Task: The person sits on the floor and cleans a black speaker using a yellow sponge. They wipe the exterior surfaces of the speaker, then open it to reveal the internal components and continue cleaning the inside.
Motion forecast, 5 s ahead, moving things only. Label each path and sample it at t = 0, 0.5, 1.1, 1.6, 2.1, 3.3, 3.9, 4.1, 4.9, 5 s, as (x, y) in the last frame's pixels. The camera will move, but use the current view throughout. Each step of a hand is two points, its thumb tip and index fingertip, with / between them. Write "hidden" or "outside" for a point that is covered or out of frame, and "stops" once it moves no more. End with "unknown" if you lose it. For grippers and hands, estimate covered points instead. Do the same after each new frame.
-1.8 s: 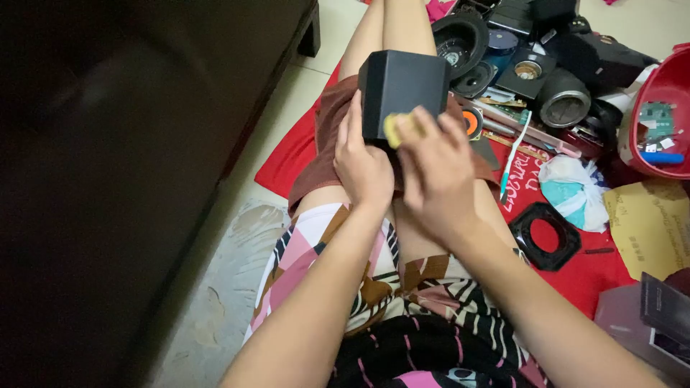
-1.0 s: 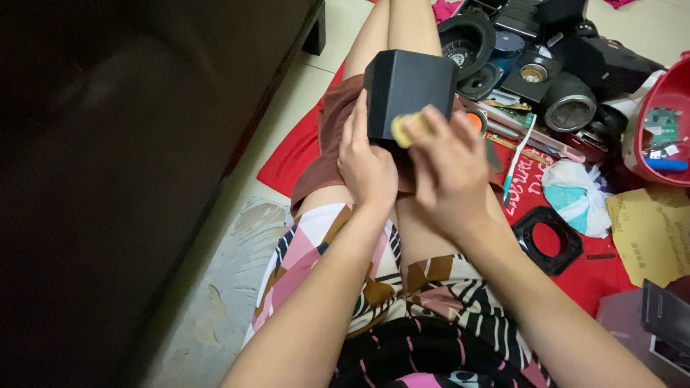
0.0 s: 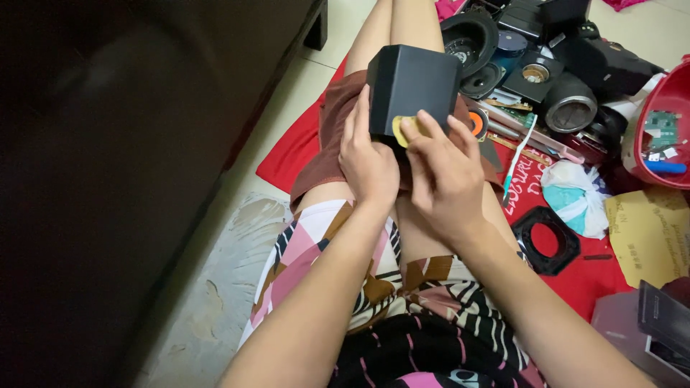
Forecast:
black speaker housing: (413, 92) (415, 91) (414, 96) (414, 103) (402, 117) (402, 121) stops
small yellow scrubbing pad: (406, 130) (401, 119) (440, 82) (439, 102) (427, 115) (465, 128) (457, 135) (466, 135) (452, 138) (449, 135)
left hand: (366, 141)/(368, 84) (366, 138)/(370, 82) (367, 139)/(370, 83) (361, 121)/(366, 73) (398, 144)/(382, 122) (413, 152)/(418, 175) (445, 155)/(424, 173) stops
right hand: (407, 144)/(406, 151) (403, 134)/(398, 135) (444, 100)/(444, 104) (443, 127)/(443, 128) (432, 134)/(432, 114) (462, 124)/(477, 122) (448, 132)/(459, 136) (463, 125)/(474, 132) (442, 131)/(455, 128) (436, 129)/(453, 126)

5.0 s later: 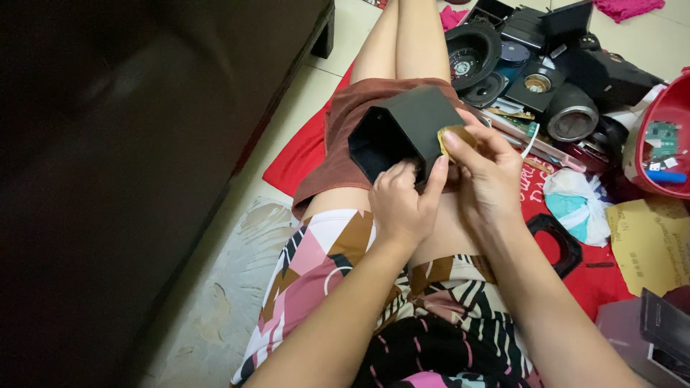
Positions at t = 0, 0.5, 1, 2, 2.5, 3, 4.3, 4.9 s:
black speaker housing: (408, 130) (408, 131) (407, 132) (443, 85) (403, 88) (412, 103) stops
small yellow scrubbing pad: (454, 142) (449, 117) (463, 115) (506, 117) (456, 132) (451, 126) (463, 119) (451, 126)
left hand: (449, 162)/(427, 182) (452, 163)/(429, 183) (451, 161)/(429, 185) (425, 148)/(408, 105) (406, 127)/(377, 109) (420, 144)/(412, 158) (421, 142)/(414, 146) (419, 142)/(414, 152)
right hand: (442, 137)/(458, 134) (436, 111)/(449, 103) (453, 101)/(466, 104) (504, 107)/(495, 102) (460, 121)/(466, 125) (446, 116)/(460, 117) (471, 117)/(476, 117) (457, 122)/(460, 120)

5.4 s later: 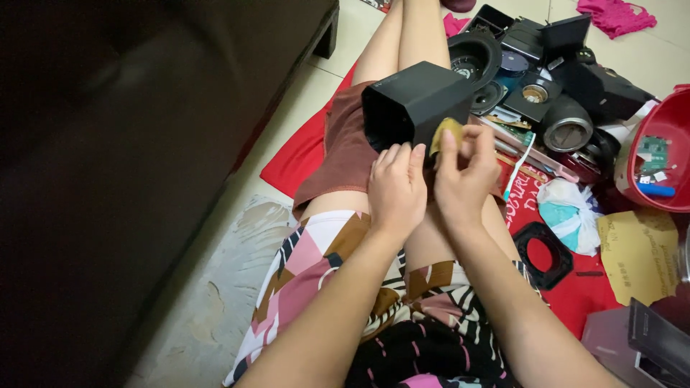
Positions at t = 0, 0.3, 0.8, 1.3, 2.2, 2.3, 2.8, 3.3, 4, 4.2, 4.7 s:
small yellow scrubbing pad: (446, 136) (440, 139) (451, 137) (450, 140) (427, 143) (456, 135) (458, 134) (446, 134) (447, 133) (455, 129) (456, 131)
right hand: (448, 130)/(456, 130) (440, 132)/(442, 139) (451, 133)/(458, 139) (448, 134)/(455, 143) (429, 141)/(436, 146) (457, 131)/(460, 136) (460, 128)/(465, 136) (444, 128)/(452, 135) (445, 125)/(451, 132) (457, 124)/(461, 132) (457, 127)/(461, 132)

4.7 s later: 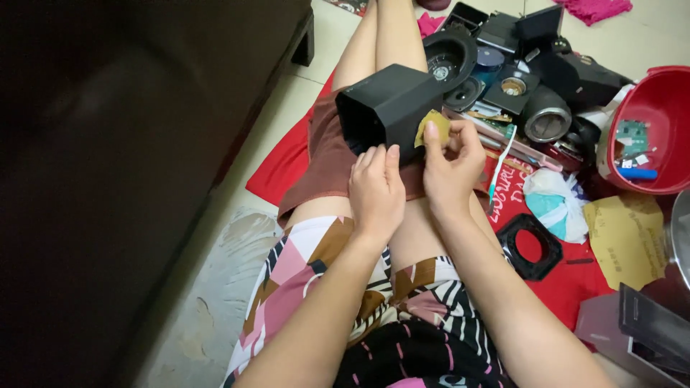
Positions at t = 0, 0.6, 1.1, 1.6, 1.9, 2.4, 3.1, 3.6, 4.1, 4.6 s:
small yellow scrubbing pad: (432, 129) (434, 128) (429, 131) (427, 130) (426, 131) (422, 133) (422, 132) (415, 135) (415, 134) (421, 133)
right hand: (433, 125)/(438, 130) (435, 126)/(441, 131) (429, 127)/(435, 134) (425, 126)/(432, 133) (426, 126)/(431, 132) (423, 130)/(430, 134) (421, 125)/(425, 135) (414, 131)/(419, 137) (414, 128)/(419, 135) (419, 128)/(423, 130)

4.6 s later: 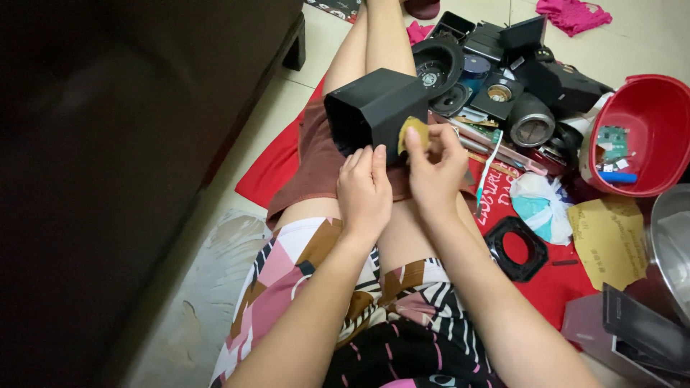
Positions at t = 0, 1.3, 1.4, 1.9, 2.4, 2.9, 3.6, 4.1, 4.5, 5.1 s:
right hand: (411, 129)/(415, 131) (400, 137)/(408, 143) (400, 137)/(406, 140) (418, 125)/(420, 133) (409, 133)/(415, 138) (412, 130)/(415, 137) (414, 132)/(419, 139) (411, 132)/(415, 140) (405, 138)/(413, 142) (414, 128)/(421, 136)

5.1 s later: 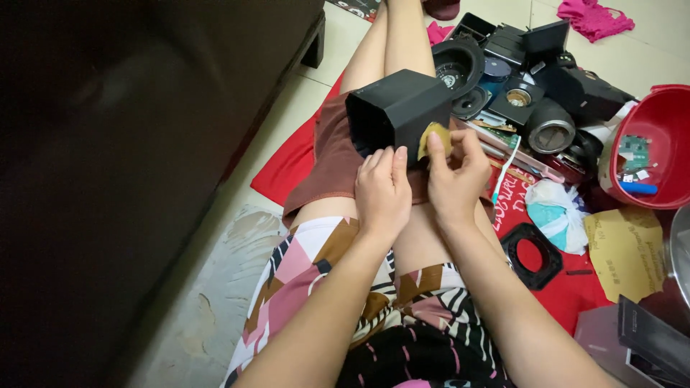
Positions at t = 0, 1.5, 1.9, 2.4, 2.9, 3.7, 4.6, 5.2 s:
small yellow scrubbing pad: (433, 140) (421, 152) (421, 152) (425, 146) (431, 140) (429, 149) (410, 130) (421, 149)
left hand: (405, 149)/(400, 168) (404, 149)/(400, 170) (404, 149)/(401, 170) (405, 149)/(399, 169) (404, 148)/(399, 173) (402, 143)/(400, 179) (403, 156)/(405, 188) (395, 147)/(405, 188)
right hand: (433, 133)/(439, 141) (418, 148)/(425, 151) (420, 148)/(428, 152) (421, 142)/(431, 144) (430, 135)/(437, 143) (444, 134)/(436, 151) (407, 113)/(430, 138) (427, 141)/(433, 149)

